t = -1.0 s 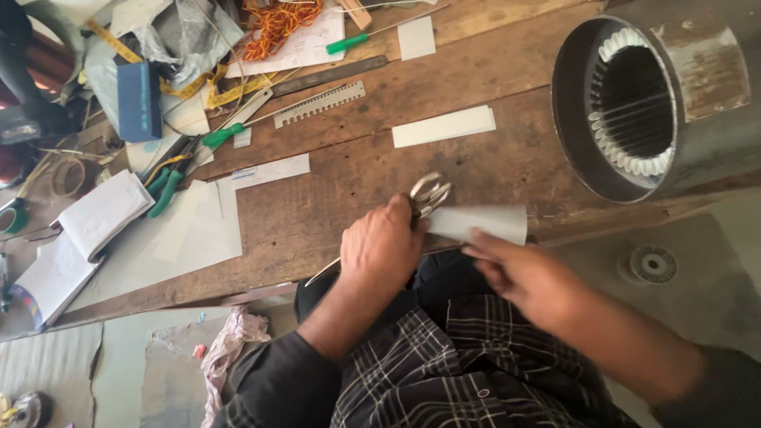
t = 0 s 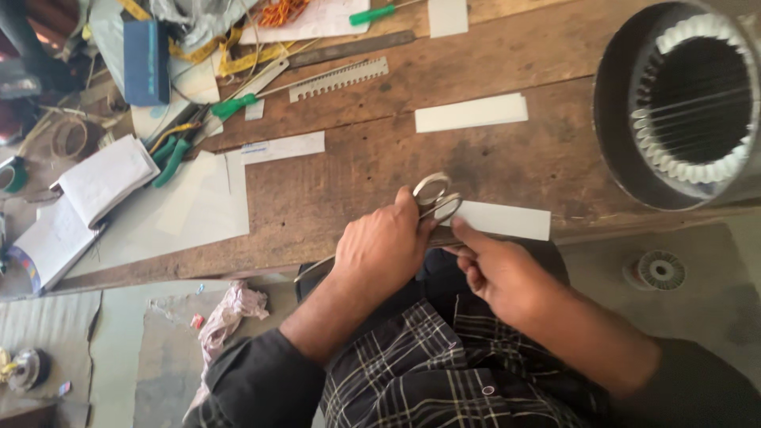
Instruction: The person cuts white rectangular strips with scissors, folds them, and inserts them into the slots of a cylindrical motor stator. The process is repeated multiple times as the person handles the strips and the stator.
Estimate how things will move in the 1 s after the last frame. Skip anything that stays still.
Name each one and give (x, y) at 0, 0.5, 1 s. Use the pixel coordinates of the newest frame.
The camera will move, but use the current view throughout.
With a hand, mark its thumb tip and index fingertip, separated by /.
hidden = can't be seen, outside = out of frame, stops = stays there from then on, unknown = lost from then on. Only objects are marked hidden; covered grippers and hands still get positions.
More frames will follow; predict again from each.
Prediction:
metal scissors: (428, 207) (428, 188) (429, 188)
left hand: (429, 224)/(404, 214) (430, 209)/(409, 196) (429, 204)/(406, 190)

